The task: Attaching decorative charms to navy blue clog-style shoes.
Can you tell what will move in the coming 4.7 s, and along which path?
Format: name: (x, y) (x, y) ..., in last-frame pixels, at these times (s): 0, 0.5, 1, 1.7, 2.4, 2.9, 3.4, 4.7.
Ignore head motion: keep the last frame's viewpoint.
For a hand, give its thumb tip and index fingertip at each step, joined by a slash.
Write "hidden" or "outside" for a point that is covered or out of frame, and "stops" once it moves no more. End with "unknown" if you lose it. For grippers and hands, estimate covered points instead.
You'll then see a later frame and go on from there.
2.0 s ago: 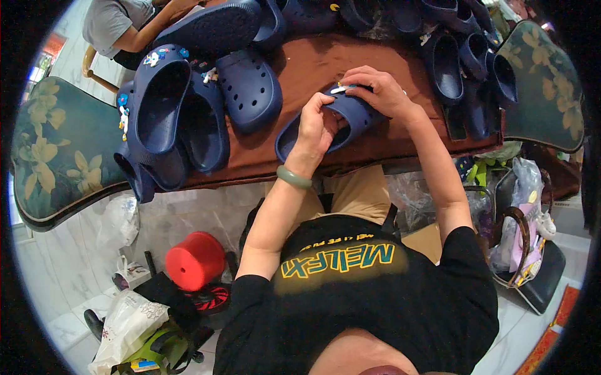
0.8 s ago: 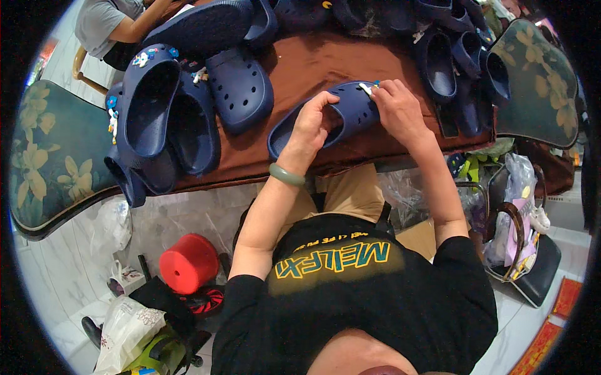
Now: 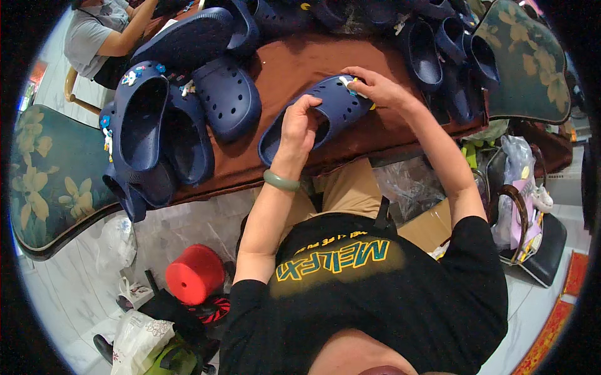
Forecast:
navy blue clog: (319, 114) (309, 106) (308, 104) (309, 106) (311, 108) (312, 107) (314, 108) (316, 105)
white cartoon character charm: (351, 85) (333, 70) (335, 70) (335, 71) (339, 71) (345, 73) (350, 77) (353, 80)
round yellow charm: (373, 106) (373, 106) (370, 102) (366, 98) (342, 93) (342, 86) (351, 113) (345, 105)
left hand: (315, 98)/(324, 92) (294, 85)/(305, 79) (297, 83)/(306, 78) (298, 83)/(310, 80) (317, 90)/(327, 94) (329, 103)/(334, 105) (330, 109)/(335, 105) (336, 112)/(339, 109)
right hand: (345, 88)/(338, 77) (364, 87)/(364, 82) (357, 84)/(358, 70) (367, 100)/(364, 91) (348, 102)/(346, 91) (345, 98)/(343, 88) (350, 122)/(356, 112) (351, 112)/(348, 105)

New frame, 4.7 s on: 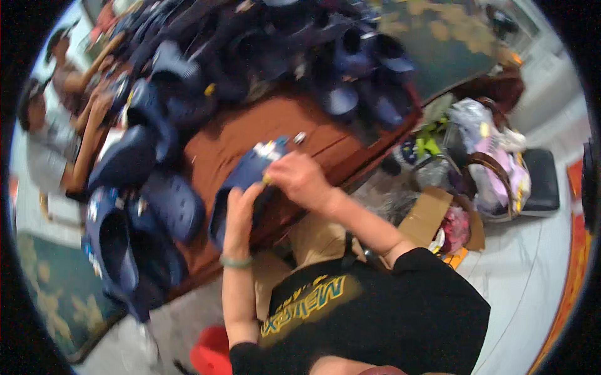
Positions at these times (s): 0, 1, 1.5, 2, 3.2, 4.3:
navy blue clog: (244, 187) (243, 186) (242, 185) (244, 189) (247, 202) (249, 190)
white cartoon character charm: (267, 150) (266, 148) (270, 152) (271, 153) hidden (281, 156)
round yellow charm: (267, 178) (265, 175) (267, 176) (268, 176) (288, 196) (283, 184)
small black and white charm: (300, 138) (300, 138) (300, 138) (300, 138) (255, 181) (247, 169)
left hand: (262, 187)/(266, 182) (265, 181)/(265, 175) (266, 179)/(263, 170) (266, 177)/(261, 174) (290, 199)/(278, 197) (283, 185)/(274, 184)
right hand: (277, 179)/(272, 175) (270, 177)/(267, 171) (269, 179)/(270, 155) (270, 179)/(276, 149) (266, 178)/(260, 172) (291, 123)/(288, 115)

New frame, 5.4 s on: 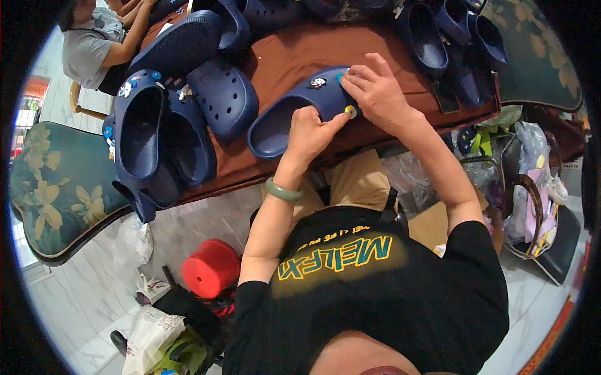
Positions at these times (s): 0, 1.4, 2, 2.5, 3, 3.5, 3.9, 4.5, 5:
navy blue clog: (306, 109) (308, 103) (318, 73) (333, 71) (346, 76) (423, 83) outside (465, 5) (465, 5)
white cartoon character charm: hidden (351, 73) (335, 36) (345, 27) (346, 31) hidden hidden hidden hidden
round yellow charm: (350, 112) (344, 99) (336, 62) (355, 46) (362, 49) (420, 27) outside hidden hidden
small black and white charm: (317, 82) (310, 75) (316, 57) (321, 44) (329, 52) (435, 61) hidden hidden hidden
small blue charm: (340, 78) (336, 70) (320, 43) (328, 35) (329, 40) (419, 40) hidden hidden hidden
left hand: (348, 115)/(330, 121) (332, 94)/(322, 107) (294, 58)/(313, 60) (322, 103)/(298, 80) (328, 126)/(317, 99) (328, 129)/(327, 109) (327, 126)/(326, 112) (323, 114)/(320, 101) (328, 119)/(317, 99)
right hand: (354, 89)/(350, 83) (341, 51)/(337, 50) (374, 58)/(361, 60) (346, 76)/(357, 54) (351, 113)/(363, 92) (430, 130)/(428, 110) (469, 18)/(471, 12) (419, 47)/(422, 44) (366, 85)/(370, 90)

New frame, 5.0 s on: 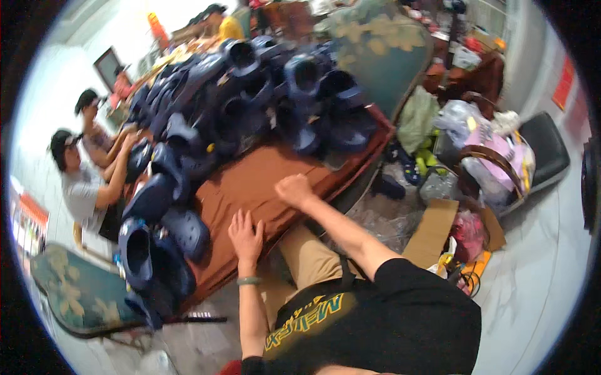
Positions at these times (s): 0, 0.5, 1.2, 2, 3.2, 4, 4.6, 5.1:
navy blue clog: (135, 253) (135, 253) (135, 253) (138, 252) (243, 217) stops
white and blue cartoon charm: (125, 223) (125, 223) (125, 223) (124, 229) (238, 192) stops
blue flower charm: hidden hidden hidden (115, 257) hidden hidden (261, 183) (262, 183)
left hand: (262, 222)/(249, 211) (264, 219)/(251, 211) (261, 222)/(252, 214) (142, 267)/(129, 267) (246, 198)/(251, 193) (250, 202)/(253, 199) stops
right hand: (279, 186)/(286, 189) (281, 184)/(290, 185) (280, 192)/(291, 193) (283, 187)/(294, 189) (262, 205)/(252, 190) (259, 192)/(256, 192) (274, 173)/(269, 178) (269, 169)/(267, 165)

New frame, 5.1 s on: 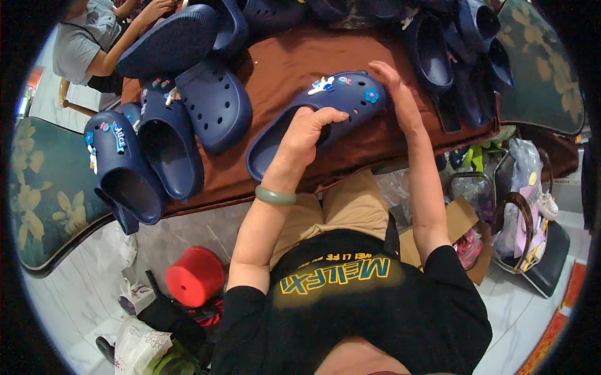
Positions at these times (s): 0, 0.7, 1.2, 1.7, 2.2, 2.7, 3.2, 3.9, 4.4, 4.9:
navy blue clog: (315, 120) (312, 122) (310, 130) (309, 127) (308, 126) (318, 123) (329, 131) (316, 130) (311, 133) (311, 129)
white and blue cartoon charm: (322, 85) (321, 84) hidden hidden hidden (356, 55) (361, 66) (357, 66) (342, 77) (360, 85)
left hand: (342, 115)/(350, 105) (341, 106)/(346, 96) (333, 112)/(332, 102) (331, 105)/(333, 104) (333, 108)/(335, 108) (350, 114)/(355, 104) (359, 156)/(362, 137) (346, 153)/(351, 132) (346, 155)/(350, 136) (343, 140)/(348, 127)
right hand: (377, 77)/(372, 68) (361, 61)/(358, 67) (311, 90)/(308, 85) (299, 63)/(312, 73) (296, 57)/(316, 64) (353, 54)/(356, 54) (393, 43)/(384, 43) (357, 69)/(351, 59) (351, 83)/(344, 75) (370, 77)/(359, 71)

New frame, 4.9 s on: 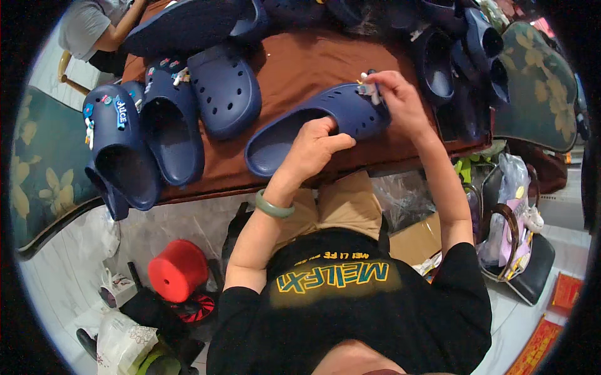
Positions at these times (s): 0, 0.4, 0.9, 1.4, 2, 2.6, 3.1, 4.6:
white and blue cartoon charm: (368, 89) (396, 96) (375, 102) (365, 103) (369, 102) (370, 105) (369, 96) (367, 97)
left hand: (350, 139)/(354, 127) (349, 139)/(356, 126) (348, 140)/(355, 127) (346, 139)/(338, 140) (350, 143)/(336, 145) (352, 147)/(328, 152) (346, 137)/(340, 137) (349, 137)/(342, 139)
right hand: (379, 82)/(369, 76) (398, 102)/(395, 90) (378, 110)/(383, 98) (377, 121)/(376, 96) (380, 104)/(376, 94) (370, 109)/(363, 92) (375, 91)/(373, 89) (385, 115)/(375, 106)

